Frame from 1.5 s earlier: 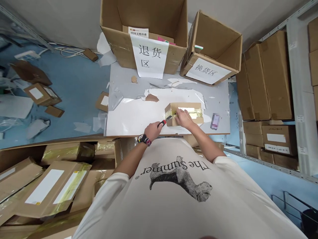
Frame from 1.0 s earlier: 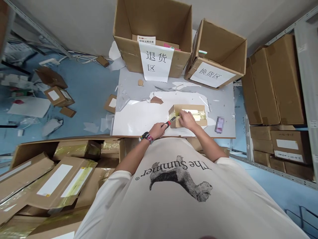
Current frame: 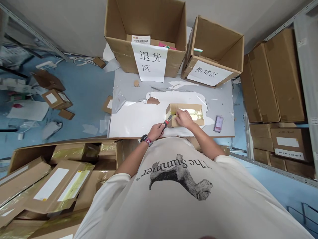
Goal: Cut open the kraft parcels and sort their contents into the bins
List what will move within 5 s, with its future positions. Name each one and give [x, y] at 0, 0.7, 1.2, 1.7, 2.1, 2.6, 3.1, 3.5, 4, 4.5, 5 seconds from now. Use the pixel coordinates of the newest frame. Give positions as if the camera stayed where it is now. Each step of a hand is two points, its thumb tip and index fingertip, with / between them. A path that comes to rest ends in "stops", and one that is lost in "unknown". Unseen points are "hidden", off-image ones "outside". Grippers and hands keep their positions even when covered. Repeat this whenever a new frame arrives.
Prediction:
red and black utility knife: [166, 123] [166, 129] [165, 113] [204, 114] [207, 120] [198, 118] [196, 118] [203, 118] stops
taped kraft parcel: [185, 115] [185, 114] [186, 114] [184, 114] [182, 115] [178, 114] stops
left hand: [165, 124]/[166, 129] [166, 130]/[165, 135] [164, 116]/[165, 112] [188, 127]/[190, 113] [187, 126]/[189, 113] [184, 125]/[185, 114] [190, 122]/[188, 114] [189, 127]/[189, 115] stops
right hand: [176, 117]/[175, 116] [178, 115]/[175, 116] [170, 118]/[169, 112] [205, 109]/[200, 112] [206, 116]/[204, 118] [195, 117]/[196, 117] [194, 117]/[194, 117] [203, 120]/[199, 115] [203, 123]/[200, 122] stops

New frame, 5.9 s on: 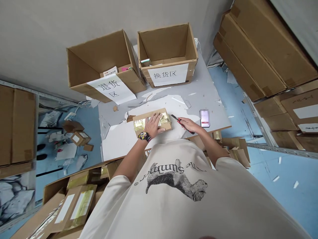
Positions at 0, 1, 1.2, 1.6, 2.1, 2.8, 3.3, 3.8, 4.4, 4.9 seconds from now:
red and black utility knife: [181, 122] [179, 122] [179, 122] [177, 117] [174, 116] [172, 114] [148, 120] [141, 128] [134, 136] [134, 136]
left hand: [164, 129]/[163, 115] [158, 119]/[157, 110] [158, 118]/[157, 109] [158, 118]/[157, 109] [158, 117]/[157, 110] [162, 122]/[160, 115] [153, 127]/[156, 123] unknown
right hand: [179, 122]/[177, 123] [179, 125]/[176, 119] [181, 125]/[177, 119] [179, 121]/[175, 117] [177, 118]/[172, 114] [170, 116]/[169, 110] [145, 123]/[147, 118] stops

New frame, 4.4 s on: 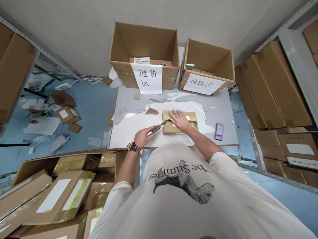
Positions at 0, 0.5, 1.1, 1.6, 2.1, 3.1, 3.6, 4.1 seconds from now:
red and black utility knife: [156, 129] [155, 129] [154, 125] [154, 121] [151, 115] [172, 118] [204, 121] [202, 123]
left hand: [154, 134]/[156, 125] [154, 133]/[154, 125] [152, 130]/[153, 121] [150, 126]/[152, 119] [150, 121]/[150, 114] [171, 127]/[167, 114] [170, 126]/[171, 116] [169, 125]/[163, 113]
right hand: [171, 119]/[168, 113] [171, 119]/[169, 113] [171, 119]/[168, 114] [171, 119]/[169, 114] [172, 116]/[170, 113] [169, 122]/[168, 124] [204, 119]/[201, 123] [199, 123]/[200, 126]

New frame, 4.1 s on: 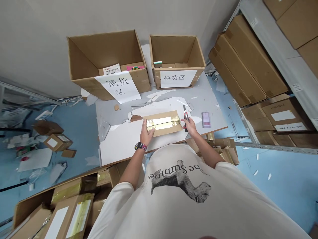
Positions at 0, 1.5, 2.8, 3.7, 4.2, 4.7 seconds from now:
red and black utility knife: [186, 118] [182, 112] [181, 116] [183, 105] [177, 102] [186, 112]
taped kraft parcel: [162, 123] [162, 120] [163, 120] [165, 120] [165, 119] [167, 117]
right hand: [182, 118]/[184, 120] [177, 114]/[181, 116] [175, 121]/[181, 122] [177, 108]/[180, 109] [172, 102]/[177, 105] [181, 114]/[184, 115]

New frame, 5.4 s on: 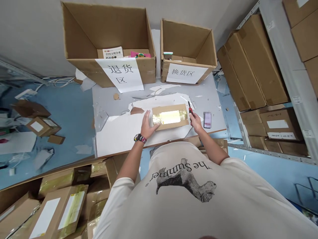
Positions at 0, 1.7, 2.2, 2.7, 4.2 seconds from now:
red and black utility knife: [191, 112] [179, 114] [167, 115] [166, 115] [164, 114]
left hand: [159, 124]/[150, 111] [161, 119]/[154, 109] [162, 121]/[153, 112] [163, 121]/[156, 115] [162, 122]/[156, 117]
right hand: [187, 113]/[189, 115] [179, 119]/[176, 113] [171, 117]/[163, 114] [172, 117]/[162, 113] [167, 115]/[166, 115]

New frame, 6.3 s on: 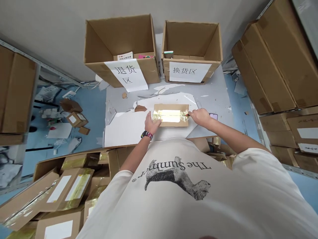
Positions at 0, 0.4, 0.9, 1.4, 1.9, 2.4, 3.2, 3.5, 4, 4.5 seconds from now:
red and black utility knife: [190, 114] [192, 115] [194, 115] [196, 117] [198, 117] [204, 121] [189, 108] [189, 109] [195, 119] [195, 121]
left hand: [160, 120]/[151, 111] [173, 123]/[165, 108] [171, 122]/[164, 108] [170, 122]/[163, 108] [171, 122]/[164, 108] [172, 122]/[172, 112] [181, 129]/[181, 117] stops
right hand: [193, 116]/[191, 115] [197, 117]/[193, 117] [199, 116]/[197, 116] [201, 119]/[196, 117] [199, 119]/[197, 116] [205, 122]/[203, 120] [182, 113]/[185, 109] [183, 112]/[185, 109] [195, 121]/[193, 122] [191, 122]/[193, 126]

